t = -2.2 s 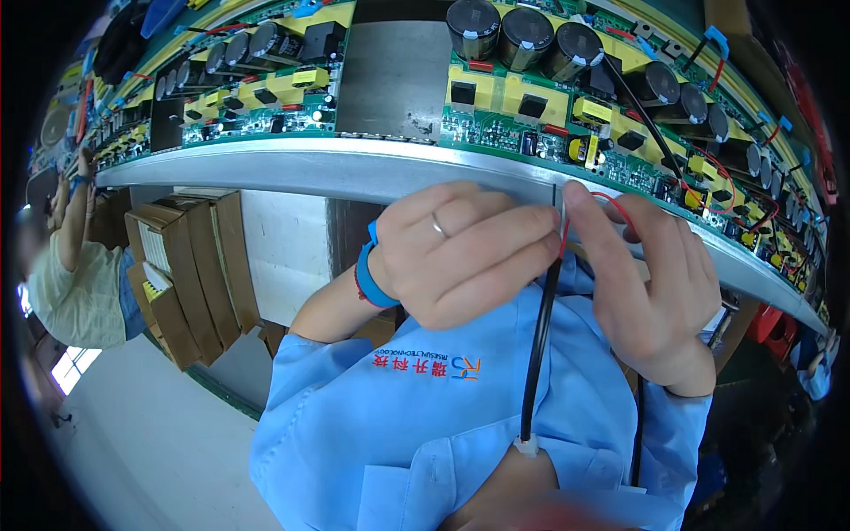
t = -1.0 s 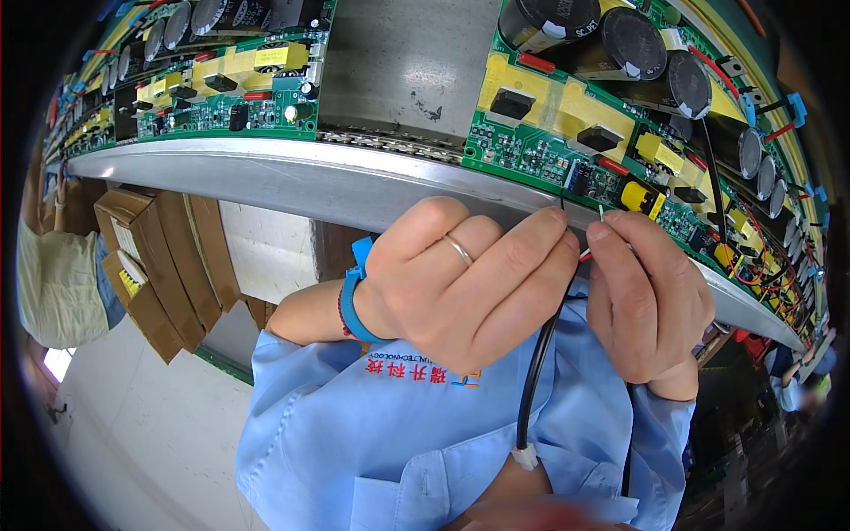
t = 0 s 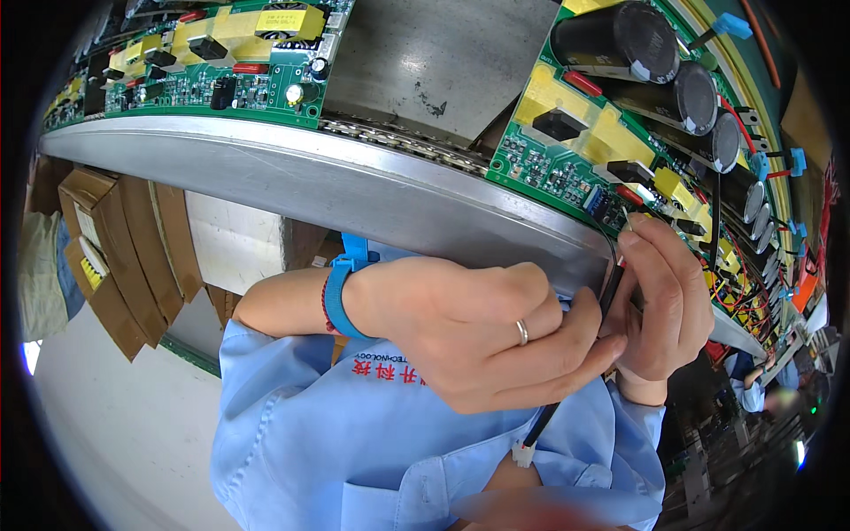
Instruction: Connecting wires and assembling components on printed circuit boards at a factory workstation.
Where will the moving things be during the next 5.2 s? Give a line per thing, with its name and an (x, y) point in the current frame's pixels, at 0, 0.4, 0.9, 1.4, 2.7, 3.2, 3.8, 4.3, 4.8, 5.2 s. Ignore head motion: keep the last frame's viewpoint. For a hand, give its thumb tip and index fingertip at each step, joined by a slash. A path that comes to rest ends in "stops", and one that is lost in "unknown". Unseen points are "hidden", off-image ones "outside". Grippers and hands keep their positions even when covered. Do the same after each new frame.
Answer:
black sleeved cable with white plug: (591, 332) (606, 317) (631, 381) (684, 342) (739, 210) (739, 221) (720, 199) (734, 192) (733, 186) (734, 184)
left hand: (546, 330)/(602, 331) (541, 341)/(596, 351) (599, 312)/(620, 311) (623, 314)/(660, 292) (684, 230)/(702, 210) (644, 192)/(724, 194) (595, 155)/(654, 155) (613, 194)/(660, 157) (603, 201)/(660, 157) (613, 216)/(669, 167)
right hand: (630, 243)/(630, 223) (641, 239)/(639, 216) (717, 305)/(732, 274) (730, 213)/(744, 204) (762, 234)/(778, 216) (750, 200)/(759, 172) (732, 198)/(741, 172) (712, 229)/(726, 197) (709, 230)/(720, 194) (706, 228)/(724, 190)

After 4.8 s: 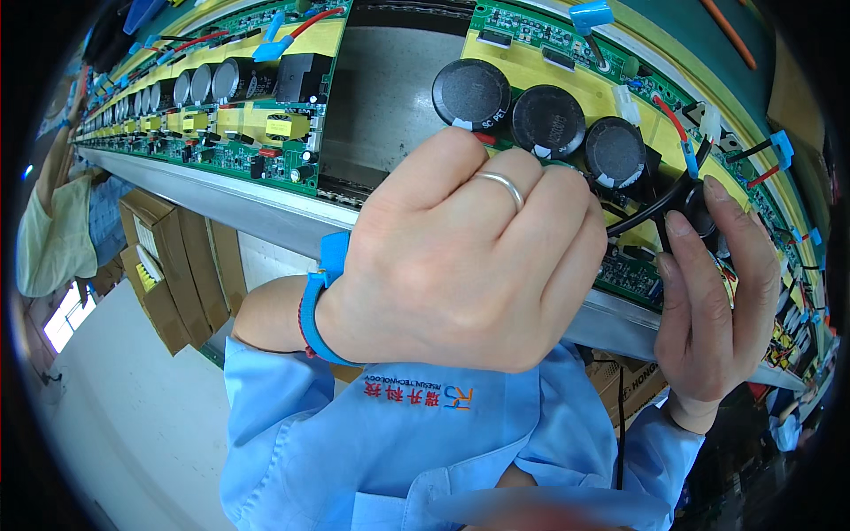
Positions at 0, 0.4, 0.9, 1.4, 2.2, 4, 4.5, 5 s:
black sleeved cable with white plug: (657, 206) (660, 203) (608, 244) (608, 244) hidden hidden hidden hidden
green circuit board with capacitors: (631, 196) (631, 196) (631, 196) (591, 172) (764, 304) (775, 326) stops
green circuit board with capacitors: (206, 113) (206, 113) (206, 113) (206, 113) (217, 120) (607, 192) stops
small yellow transformer: hidden hidden hidden hidden hidden hidden outside (665, 288)
left hand: (525, 240)/(569, 193) (541, 253)/(589, 199) (440, 219)/(459, 171) (388, 192)/(405, 168) (192, 182)/(182, 173) outside outside (647, 290)/(687, 289)
right hand: (675, 259)/(673, 217) (669, 257)/(674, 213) (579, 333)/(575, 315) (427, 274)/(426, 238) (700, 311)/(695, 279) unknown

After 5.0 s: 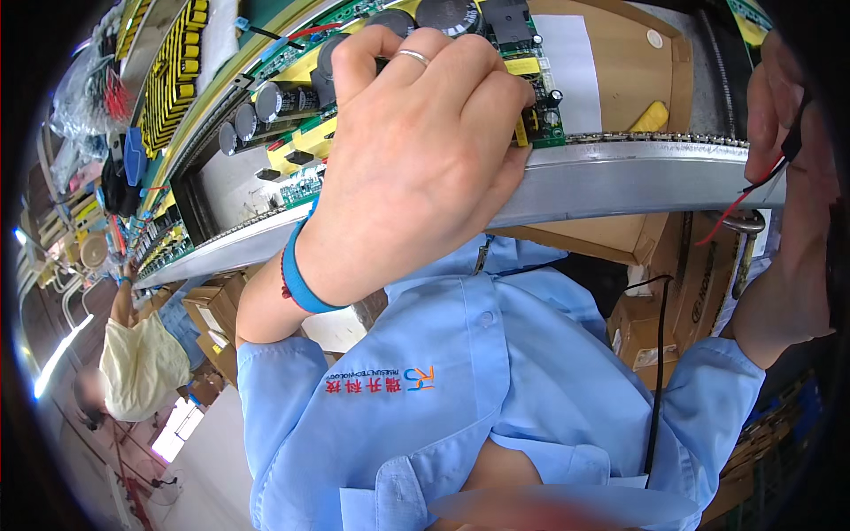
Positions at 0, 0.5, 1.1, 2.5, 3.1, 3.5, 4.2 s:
black sleeved cable with white plug: (796, 130) (696, 42) (347, 102) (461, 303) (454, 306) stops
left hand: (494, 146)/(518, 105) (592, 184)/(593, 142) (435, 213)/(414, 187) (468, 214)/(469, 184) (468, 211)/(463, 177) (465, 216)/(467, 177) (459, 213)/(460, 168)

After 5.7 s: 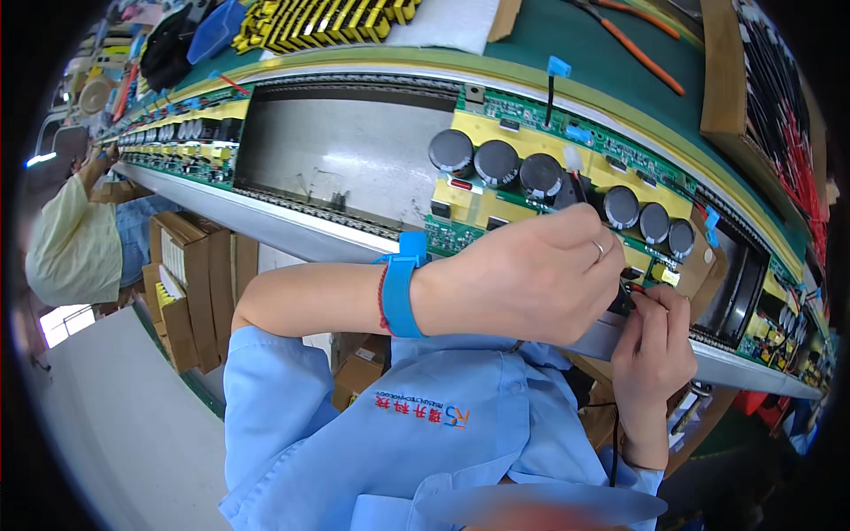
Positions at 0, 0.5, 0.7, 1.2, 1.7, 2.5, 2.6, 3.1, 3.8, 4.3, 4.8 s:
black sleeved cable with white plug: (591, 219) (586, 226) (587, 232) (594, 221) (598, 230) (595, 225) (595, 225) (603, 220) (609, 242) stops
small yellow transformer: hidden (418, 9) (407, 6) (533, 272) (538, 270) (546, 267) stops
left hand: (569, 280)/(593, 253) (412, 9)/outside (398, 6)/outside (500, 276)/(571, 218) (509, 271)/(581, 228) (545, 259)/(609, 170) (538, 251)/(599, 164) (548, 240)/(610, 154) (611, 201)/(671, 180) (574, 183)/(619, 160) (597, 192)/(627, 171)
right hand: (638, 309)/(639, 297) (654, 331)/(675, 302) (668, 360)/(689, 336) (686, 328)/(689, 309) (692, 310)/(692, 294) (684, 275)/(710, 267) (684, 275)/(709, 268) (684, 271)/(706, 263) (765, 115)/(771, 108) (761, 111)/(766, 109) unknown

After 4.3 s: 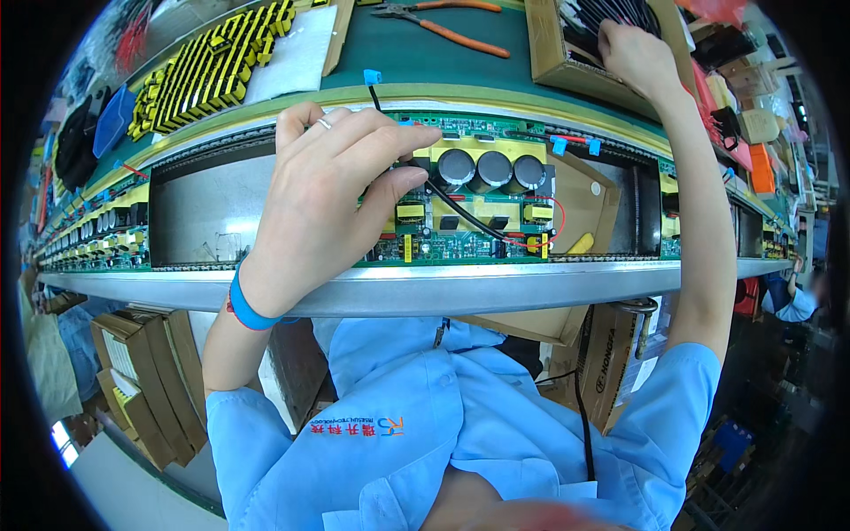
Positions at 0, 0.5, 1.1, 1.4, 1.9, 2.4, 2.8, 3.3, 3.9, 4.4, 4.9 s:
black sleeved cable with white plug: hidden (740, 14) (487, 97) (297, 280) (387, 403) (401, 417) (439, 393) (498, 363) (488, 367) (560, 293) (567, 308)
left hand: (401, 172)/(428, 136) (406, 168)/(423, 139) (448, 230)/(444, 201) (363, 283)/(346, 276) (357, 327)/(351, 309) (368, 325)/(358, 302) (372, 310)/(365, 279) (391, 355)/(404, 344) (386, 315)/(382, 312) (412, 317)/(401, 301) (416, 322)/(409, 293)

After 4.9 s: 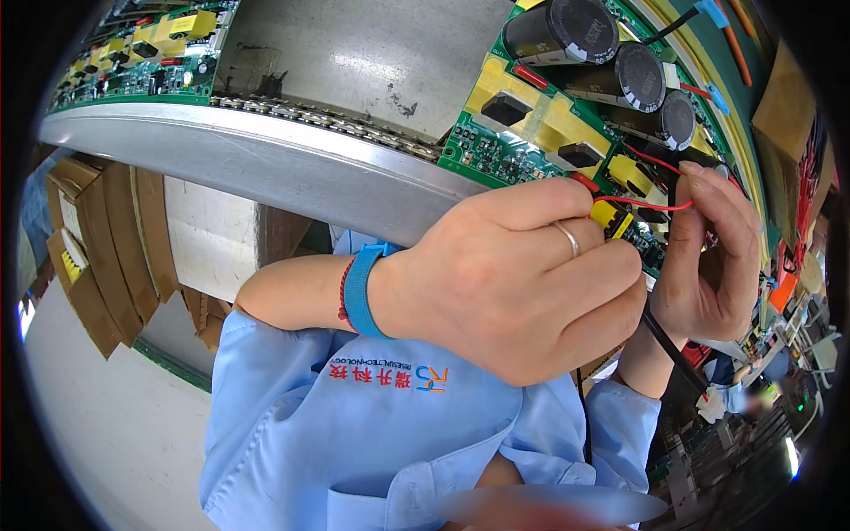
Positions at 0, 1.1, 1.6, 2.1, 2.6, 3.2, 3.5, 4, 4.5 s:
black sleeved cable with white plug: (647, 316) (653, 323) (655, 327) (657, 317) (704, 225) (638, 149) (638, 149) hidden hidden
green circuit board with capacitors: (641, 159) (641, 159) (641, 159) (641, 159) (641, 159) (641, 159) (682, 220) (745, 349) (747, 318)
left hand: (583, 303)/(607, 275) (571, 301)/(599, 275) (576, 306)/(600, 276) (571, 308)/(595, 278) (628, 269)/(648, 242) (506, 134)/(534, 76) (563, 153)/(601, 93) (162, 16)/outside unknown
right hand: (681, 191)/(697, 175) (680, 189)/(695, 170) (681, 188)/(694, 170) (676, 183)/(680, 163) (719, 223)/(743, 207) (586, 352)/(595, 336) (524, 311)/(534, 268) (682, 356)/(695, 323) (679, 317)/(688, 287)

